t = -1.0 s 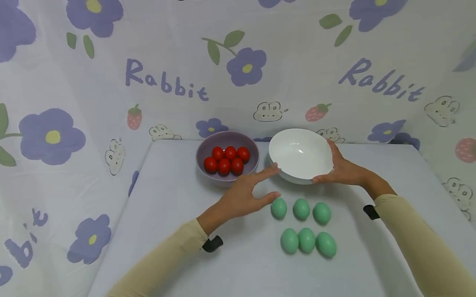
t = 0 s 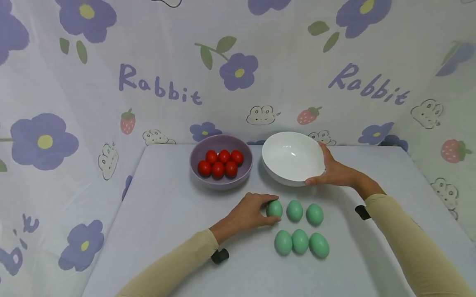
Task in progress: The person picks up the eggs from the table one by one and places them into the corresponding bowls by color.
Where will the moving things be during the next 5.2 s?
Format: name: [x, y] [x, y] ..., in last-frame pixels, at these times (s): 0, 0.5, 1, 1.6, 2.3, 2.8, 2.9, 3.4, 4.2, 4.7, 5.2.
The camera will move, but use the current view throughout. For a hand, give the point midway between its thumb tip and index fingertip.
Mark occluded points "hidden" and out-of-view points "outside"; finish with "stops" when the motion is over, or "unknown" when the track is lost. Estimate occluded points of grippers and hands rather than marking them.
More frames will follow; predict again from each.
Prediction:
mint green egg: [274, 210] [300, 170] [289, 147] [283, 158] [285, 159] [283, 166] stops
mint green egg: [283, 243] [283, 243] [283, 243] [283, 243] [283, 243] [283, 243] [283, 243] [283, 243] [282, 243] [289, 195] [280, 151]
left hand: [280, 203] [302, 168] [294, 148] [285, 158] [290, 149] [288, 152] [288, 162] [291, 224] [286, 233] [292, 191] [286, 151]

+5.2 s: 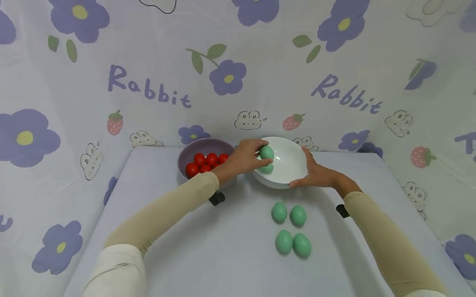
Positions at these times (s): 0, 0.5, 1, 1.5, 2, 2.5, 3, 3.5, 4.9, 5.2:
mint green egg: [266, 153] [266, 160] [269, 155] [277, 150] [273, 156] [268, 161] [272, 160] [279, 161] stops
left hand: [272, 153] [270, 161] [271, 158] [278, 153] [270, 161] [272, 161] [275, 160] [279, 150] [284, 203] [284, 206]

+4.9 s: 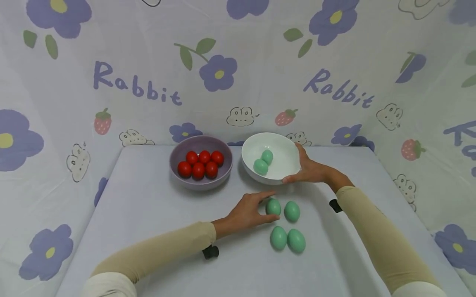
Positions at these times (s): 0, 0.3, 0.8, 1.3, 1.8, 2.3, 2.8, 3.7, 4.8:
mint green egg: [273, 208] [274, 209] [281, 202] [271, 153] [259, 149] [259, 157] [262, 158] stops
left hand: [278, 199] [278, 202] [285, 197] [275, 154] [265, 150] [262, 158] [264, 160] [270, 146] [282, 195]

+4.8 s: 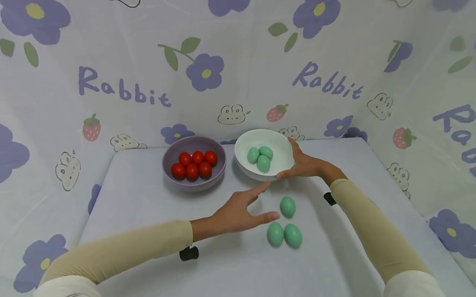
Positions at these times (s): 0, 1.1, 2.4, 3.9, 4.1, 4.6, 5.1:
mint green egg: [275, 233] [273, 230] [252, 154] [254, 158] [253, 158] stops
left hand: [275, 191] [279, 222] [257, 155] [259, 158] [267, 149] [286, 164] [296, 188]

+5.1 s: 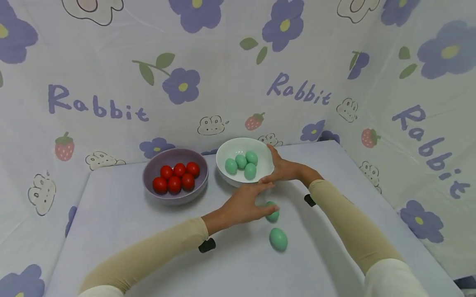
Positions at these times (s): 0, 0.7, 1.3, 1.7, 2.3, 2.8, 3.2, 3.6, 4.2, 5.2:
mint green egg: [272, 212] [271, 211] [271, 211] [272, 209] [260, 179] [231, 159] [235, 167] [236, 166] hidden [230, 169]
left hand: [276, 192] [277, 204] [276, 205] [277, 203] [265, 177] [239, 159] [237, 166] [237, 165] [238, 166] [241, 155]

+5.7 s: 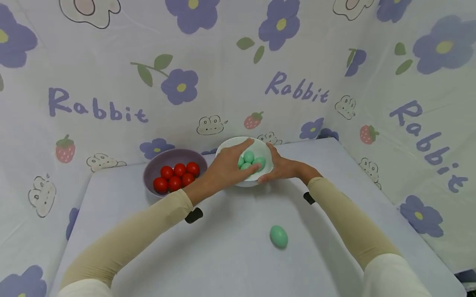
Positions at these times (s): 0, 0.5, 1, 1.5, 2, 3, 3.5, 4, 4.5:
mint green egg: [279, 236] [279, 236] [279, 236] [279, 236] [278, 234] [237, 153] [231, 156] [231, 160] [232, 162]
left hand: [260, 152] [279, 190] [284, 225] [283, 226] [284, 225] [245, 154] [236, 156] [237, 156] [238, 160]

